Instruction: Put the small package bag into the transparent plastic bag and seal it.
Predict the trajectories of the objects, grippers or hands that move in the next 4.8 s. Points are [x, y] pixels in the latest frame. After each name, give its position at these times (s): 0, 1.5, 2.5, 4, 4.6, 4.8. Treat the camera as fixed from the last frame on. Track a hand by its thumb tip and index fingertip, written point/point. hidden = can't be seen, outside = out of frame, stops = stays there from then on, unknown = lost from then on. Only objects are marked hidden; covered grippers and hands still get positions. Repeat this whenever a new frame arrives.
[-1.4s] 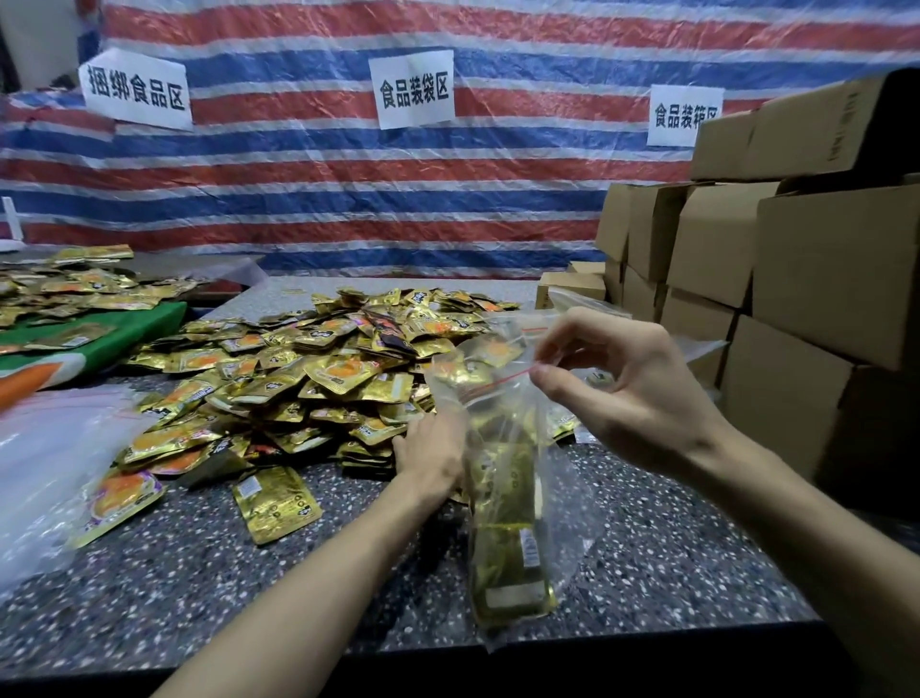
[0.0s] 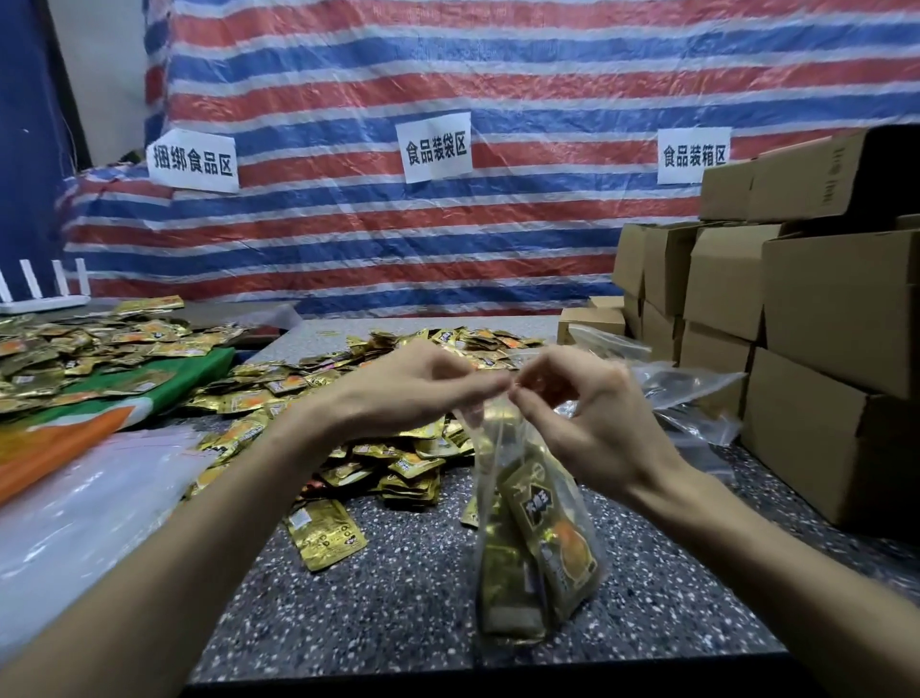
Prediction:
clear zip bag: [532, 511] [484, 479] [467, 488] [430, 493] [443, 482] [451, 481]
bunch of gold snack packets: [509, 568] [440, 547] [432, 553] [388, 570] [400, 568] [402, 568]
bunch of gold snack packets: [553, 525] [515, 536] [495, 540] [463, 561] [478, 561] [478, 560]
left hand: [504, 371]/[488, 418] [395, 384]/[408, 361] [400, 389]/[398, 371] [407, 366]/[411, 378] [387, 372]/[394, 383] [390, 371]/[392, 382]
right hand: [514, 392]/[514, 392] [569, 398]/[561, 378] [405, 395]/[412, 372] [421, 383]/[436, 386] [509, 409]/[519, 412] [534, 413]/[541, 417]

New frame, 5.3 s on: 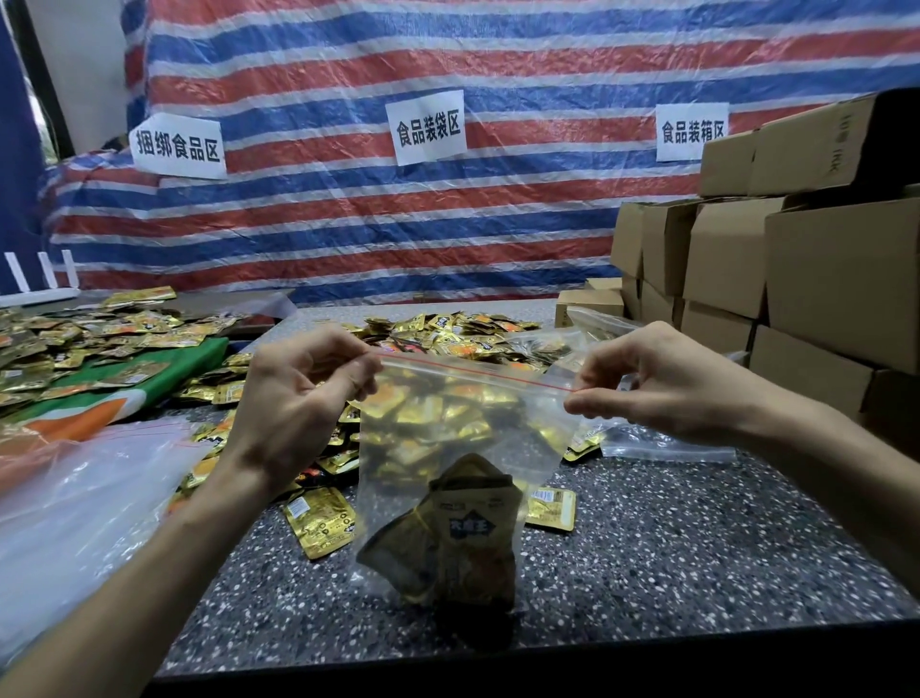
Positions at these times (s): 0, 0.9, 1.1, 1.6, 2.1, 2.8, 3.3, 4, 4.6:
clear zip bag: [448, 468] [556, 281] [595, 244] [567, 359] stops
clear zip bag: hidden hidden hidden hidden hidden hidden [361, 463] [416, 535] [448, 486]
bunch of gold snack packets: [473, 544] [562, 336] [599, 269] hidden hidden hidden hidden hidden hidden
left hand: [374, 360]/[381, 370] [530, 295]/[520, 263] [557, 313]/[553, 306] [507, 398]/[509, 393] [268, 466]/[268, 458] outside [371, 529]/[384, 510] [371, 459]/[386, 483] [390, 401]/[410, 423]
right hand: [564, 407]/[577, 413] [570, 269]/[577, 286] [628, 230]/[626, 240] [552, 360]/[547, 344] [429, 463]/[449, 466] [434, 466]/[436, 466] [384, 422]/[380, 448] [476, 478]/[491, 506] [515, 475]/[510, 486]

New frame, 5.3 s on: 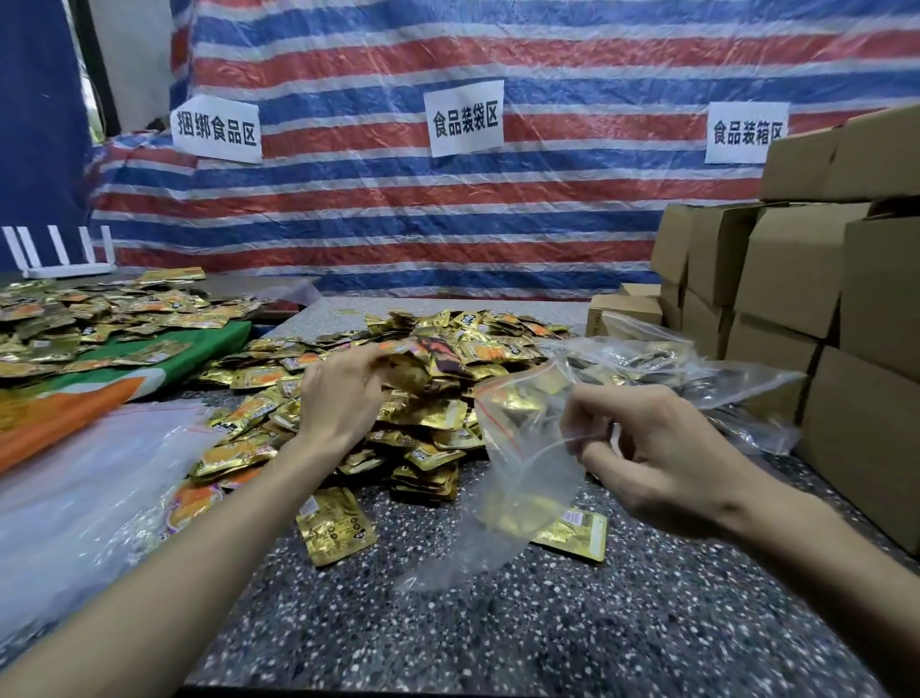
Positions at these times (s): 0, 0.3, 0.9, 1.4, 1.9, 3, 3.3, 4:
clear zip bag: [515, 468] [494, 453] [459, 454] [499, 451] [507, 446] [499, 464] [486, 482] [478, 482]
bunch of gold snack packets: [414, 366] [397, 294] [452, 419] [486, 519] [496, 530] [490, 542] [492, 562] [471, 552]
bunch of gold snack packets: hidden hidden hidden hidden hidden [445, 259] [480, 342] [480, 323]
left hand: [380, 363]/[393, 353] [345, 263]/[361, 266] [467, 317]/[450, 323] [488, 319]/[484, 324] [407, 434]/[430, 401] [405, 205]/[428, 213] [477, 321]/[492, 327] [474, 316]/[484, 326]
right hand: [584, 449]/[583, 458] [552, 452]/[538, 458] [504, 420]/[492, 431] [538, 399]/[522, 400] [557, 407]/[544, 409] [534, 406]/[526, 408] [510, 403]/[501, 401] [491, 391]/[484, 386]

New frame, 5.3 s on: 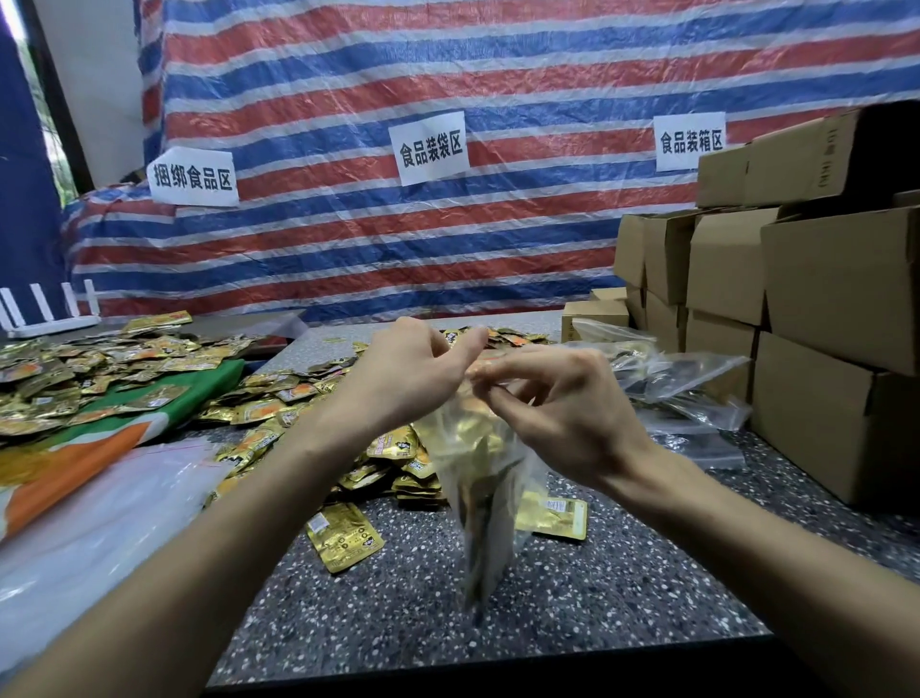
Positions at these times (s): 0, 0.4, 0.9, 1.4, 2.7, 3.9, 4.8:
clear zip bag: [483, 482] [495, 481] [458, 468] [451, 461] [448, 477] [435, 473] [441, 466]
bunch of gold snack packets: [480, 554] [495, 546] [426, 555] [443, 548] [442, 541] [418, 557] [420, 550]
bunch of gold snack packets: [482, 468] [473, 503] [442, 497] [445, 486] [442, 474] [417, 500] [416, 495]
left hand: [491, 322]/[456, 386] [467, 433]/[454, 425] [416, 384]/[422, 381] [373, 395]/[369, 365] [408, 392]/[410, 387] [367, 383]/[374, 388] [370, 383]/[378, 390]
right hand: [481, 384]/[469, 382] [489, 372]/[499, 374] [529, 400]/[534, 393] [541, 375]/[528, 372] [405, 386]/[402, 386] [529, 405]/[531, 407] [525, 411]/[535, 411]

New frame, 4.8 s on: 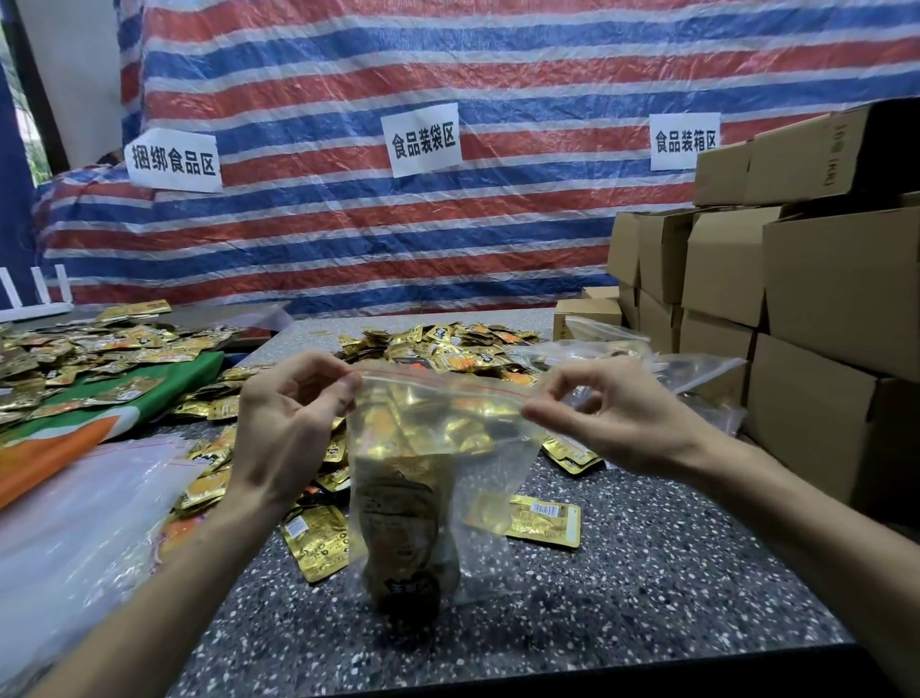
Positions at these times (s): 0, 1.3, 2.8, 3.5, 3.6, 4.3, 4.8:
clear zip bag: [431, 475] [587, 350] stops
clear zip bag: hidden hidden [386, 421] [433, 533] [436, 533] [411, 508] [436, 486]
left hand: [354, 380]/[363, 388] [455, 458]/[460, 433] [434, 456]/[422, 454] [440, 465]/[436, 493] [445, 485]/[440, 492] [398, 453]/[387, 468] [326, 408]/[320, 399]
right hand: [522, 414]/[531, 413] [559, 352]/[572, 323] [470, 431]/[455, 438] [424, 531]/[440, 512] [426, 508]/[446, 508] [434, 486]/[409, 452] [479, 446]/[466, 452]

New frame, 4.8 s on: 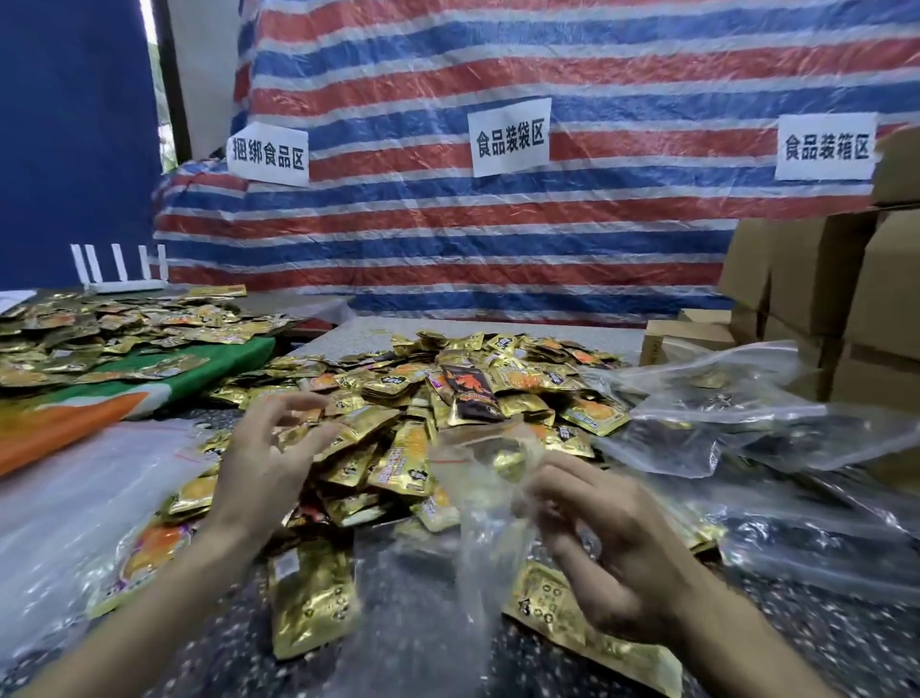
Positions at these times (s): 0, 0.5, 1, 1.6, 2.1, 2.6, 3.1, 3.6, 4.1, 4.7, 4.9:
clear zip bag: [467, 561] [498, 621] [480, 625] [479, 594] [508, 546] [519, 526] [507, 533] [493, 532] [488, 536] [483, 544] [480, 543]
bunch of gold snack packets: [352, 427] [323, 399] [425, 465] [491, 507] [507, 571] [508, 594] [506, 602] [495, 603] [494, 611] stops
bunch of gold snack packets: hidden hidden hidden hidden hidden hidden hidden [466, 370] [371, 333] [408, 372] [419, 397]
left hand: [339, 418]/[336, 405] [311, 372]/[322, 400] [395, 393]/[402, 426] [502, 420]/[447, 426] [482, 443]/[482, 410] [467, 380]/[464, 396] [458, 418]/[461, 383] [448, 392]/[464, 386] [314, 292]/[321, 298] [375, 359]/[363, 358] [396, 395]/[377, 387]
right hand: [539, 509]/[519, 516] [568, 534]/[545, 544] [551, 538]/[545, 549] [536, 506]/[527, 506] [569, 498]/[551, 490] [599, 474]/[583, 460] [585, 464]/[576, 452] [567, 472]/[558, 460] [573, 478]/[555, 463] [562, 481]/[548, 469] [553, 489]/[544, 476]

